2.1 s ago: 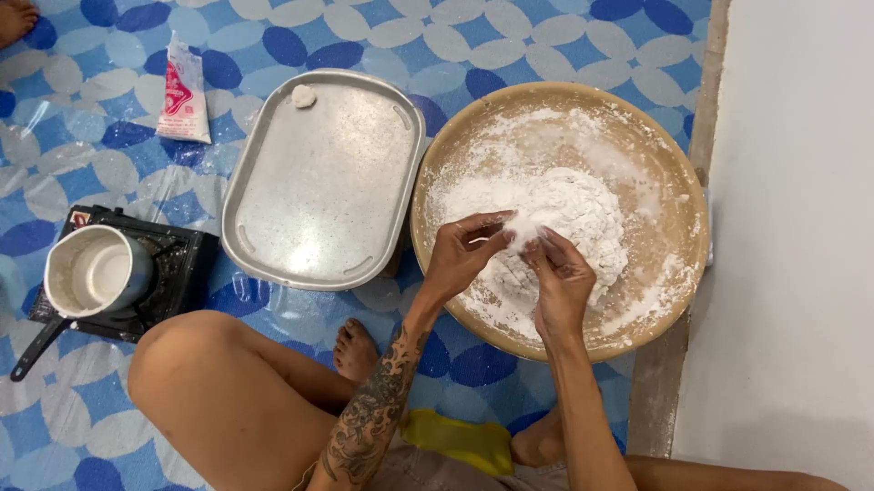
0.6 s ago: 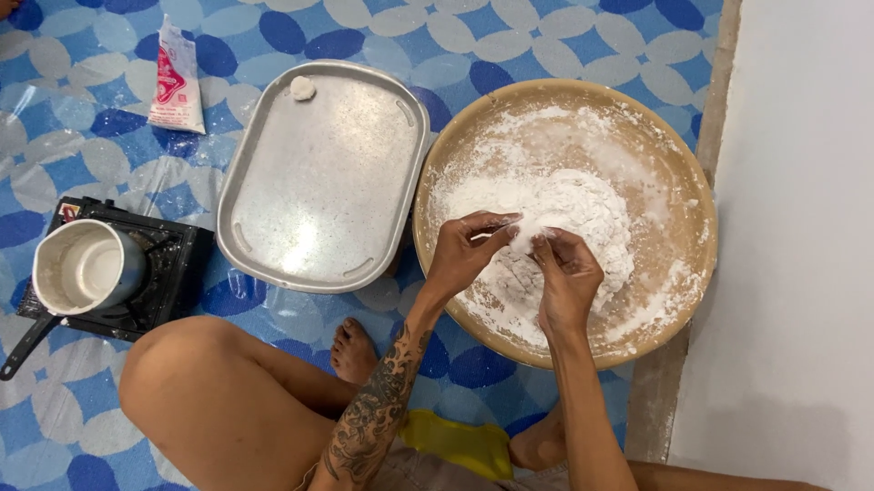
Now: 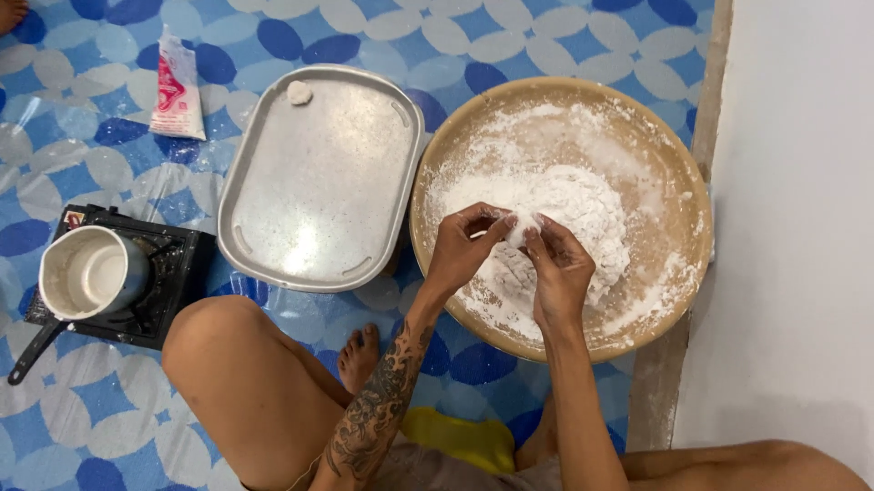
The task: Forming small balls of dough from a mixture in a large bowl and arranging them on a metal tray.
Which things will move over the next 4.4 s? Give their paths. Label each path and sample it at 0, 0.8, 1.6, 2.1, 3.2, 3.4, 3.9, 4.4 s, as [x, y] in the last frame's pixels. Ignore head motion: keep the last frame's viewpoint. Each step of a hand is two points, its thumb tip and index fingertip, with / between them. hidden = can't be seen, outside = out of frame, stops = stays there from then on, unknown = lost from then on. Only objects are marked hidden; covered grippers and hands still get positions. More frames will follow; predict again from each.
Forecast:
small white dough ball: [526, 224] [528, 197] [530, 217] [519, 203] [375, 110] [335, 100] [324, 95] hidden
left hand: [515, 220]/[513, 218] [519, 186]/[518, 188] [521, 213]/[523, 201] [508, 205]/[503, 198] [364, 109]/[359, 95] [324, 107]/[320, 92] [311, 104]/[301, 83] [362, 100]/[354, 80]
right hand: [529, 231]/[538, 218] [535, 207]/[543, 196] [537, 224]/[551, 218] [508, 214]/[534, 199] [378, 113]/[395, 101] [341, 100]/[352, 87] [336, 110]/[334, 86] [397, 127]/[396, 99]

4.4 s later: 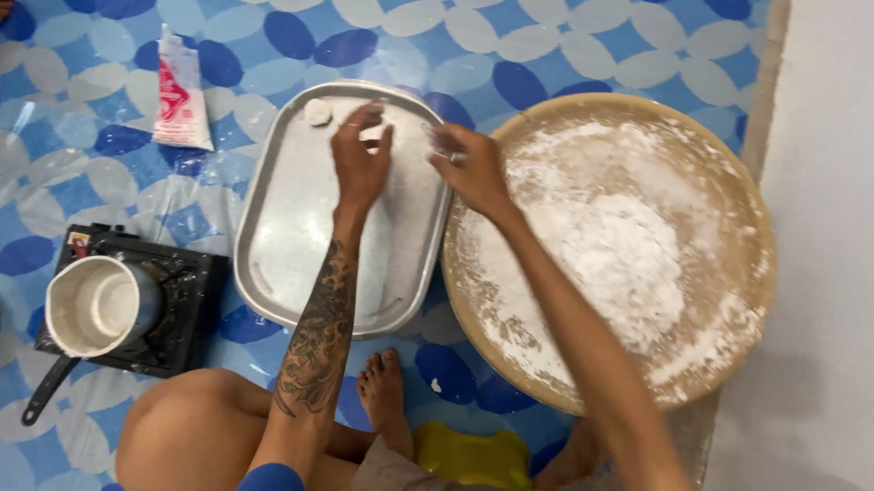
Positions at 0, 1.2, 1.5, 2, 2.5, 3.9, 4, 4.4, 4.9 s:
left hand: [392, 127]/[383, 105] [492, 217]/[494, 196] [499, 217]/[503, 197] [522, 226]/[525, 205] [544, 250]/[551, 228] [575, 348]/[618, 304] [574, 345]/[616, 302] [571, 335]/[610, 300] [571, 337]/[607, 302]
right hand: [430, 157]/[430, 127] [503, 235]/[501, 212] [508, 228]/[505, 221] [649, 281]/[645, 263] [663, 310]/[655, 297] [598, 347]/[593, 333] [600, 344]/[596, 334] [611, 355]/[608, 345] [606, 352]/[598, 348]

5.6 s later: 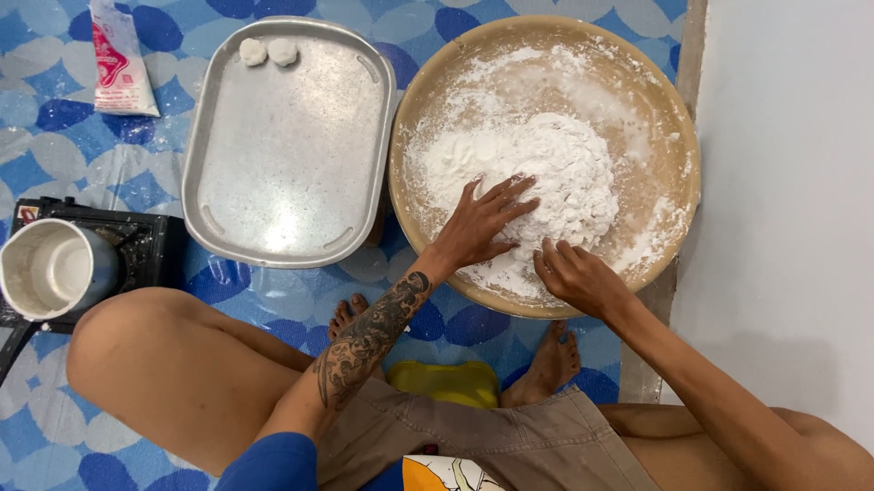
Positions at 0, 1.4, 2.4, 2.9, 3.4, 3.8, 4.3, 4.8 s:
small white dough ball: hidden [492, 121] [499, 106] [501, 142] [502, 164] [509, 162] [507, 171] [501, 159]
left hand: [515, 244]/[540, 203] [439, 155]/[438, 129] [447, 141]/[444, 119] [492, 149]/[491, 129] [498, 168]/[484, 138] [499, 172]/[497, 162] [492, 177]/[495, 161] [494, 165]/[492, 146]
right hand: [552, 263]/[546, 260] [484, 125]/[494, 104] [484, 123]/[505, 98] [505, 163]/[514, 132] [516, 164]/[512, 151] [518, 169]/[519, 155] [505, 178]/[514, 157] [496, 179]/[509, 153]

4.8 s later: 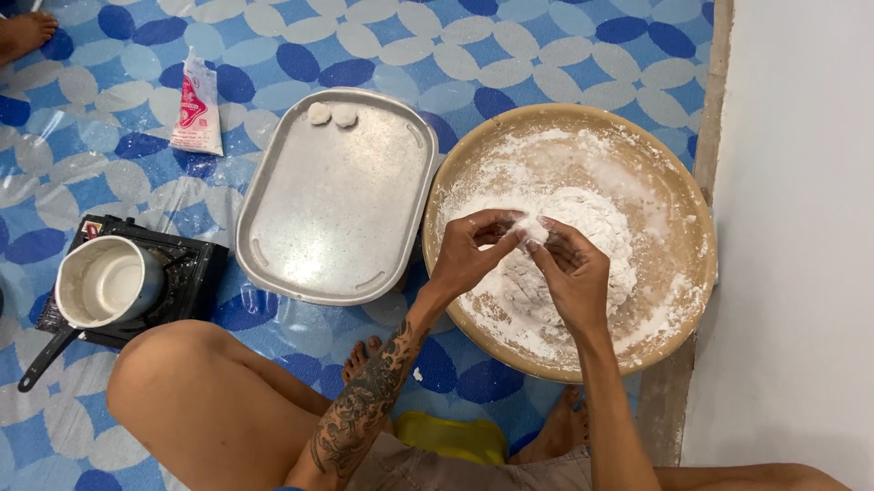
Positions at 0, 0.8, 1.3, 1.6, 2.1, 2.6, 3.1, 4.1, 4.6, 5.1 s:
small white dough ball: [533, 229] [552, 237] [537, 247] [540, 250] [537, 233] stops
left hand: [526, 234]/[525, 217] [538, 248]/[547, 219] [531, 247]/[536, 226] [540, 265]/[544, 234] [528, 246]/[520, 214] [529, 246]/[529, 213] [534, 251]/[540, 221] [532, 245]/[537, 226] [534, 240]/[530, 212] [536, 245]/[531, 231]
right hand: [527, 246]/[539, 224] [559, 241]/[561, 228] [551, 242]/[546, 234] [555, 241]/[556, 240] [544, 246]/[556, 236] [542, 250]/[556, 231] [543, 251]/[556, 236] [546, 250]/[556, 234] [556, 245]/[563, 238] [548, 248]/[560, 240]

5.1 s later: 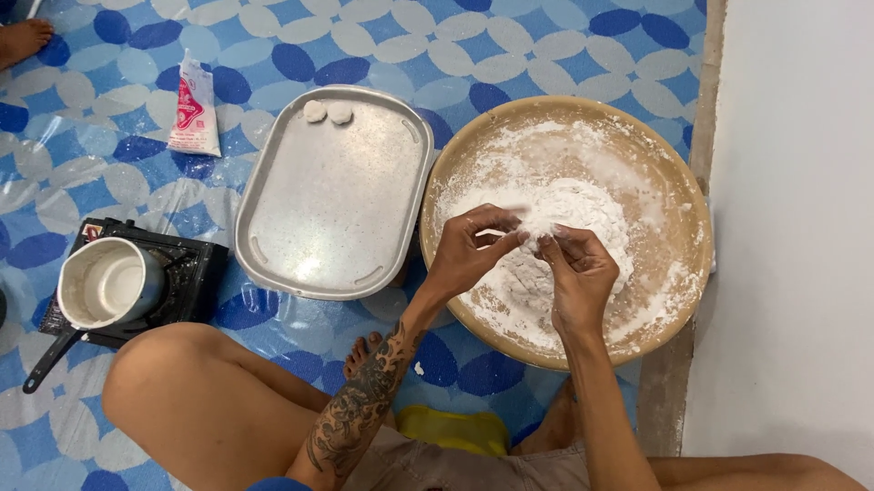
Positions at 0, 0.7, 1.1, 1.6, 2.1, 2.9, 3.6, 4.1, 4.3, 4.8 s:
small white dough ball: [537, 228] [533, 226] [528, 229] [523, 231] [518, 244] [528, 244] [536, 239] [556, 246] [552, 243] [550, 241]
left hand: [530, 235]/[525, 221] [523, 226]/[523, 216] [527, 236]/[529, 209] [527, 238]/[526, 213] [533, 256]/[535, 231] [535, 251]/[537, 232] [539, 243]/[553, 220] [550, 252]/[554, 227] [548, 253]/[550, 233] [551, 247]/[543, 227]
right hand: [544, 237]/[555, 230] [534, 239]/[548, 214] [538, 240]/[549, 228] [529, 251]/[542, 232] [542, 249]/[552, 239] [610, 310]/[625, 294] [609, 278]/[615, 265] [562, 255]/[572, 247] [555, 252]/[561, 246] [552, 253]/[559, 250]

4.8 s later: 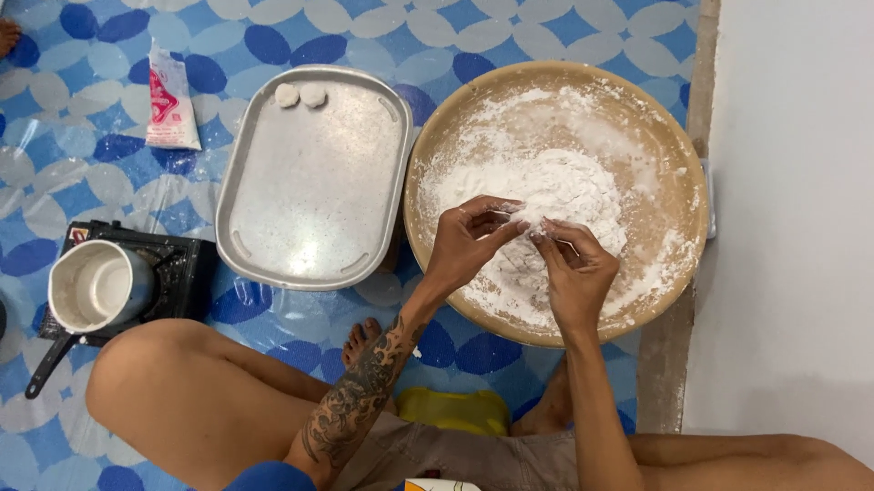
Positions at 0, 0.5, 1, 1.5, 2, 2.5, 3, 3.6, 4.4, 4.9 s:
small white dough ball: [530, 220] [526, 232] [521, 235] [522, 233] [527, 236] [527, 236] [534, 236] [532, 230] [531, 224] [537, 219]
left hand: [530, 227]/[522, 206] [522, 237]/[527, 214] [518, 236]/[519, 215] [519, 238]/[521, 212] [521, 243]/[519, 224] [521, 244]/[523, 225] [524, 250]/[527, 222] [522, 232]/[524, 221] [521, 231]/[517, 206] [521, 224]/[520, 210]

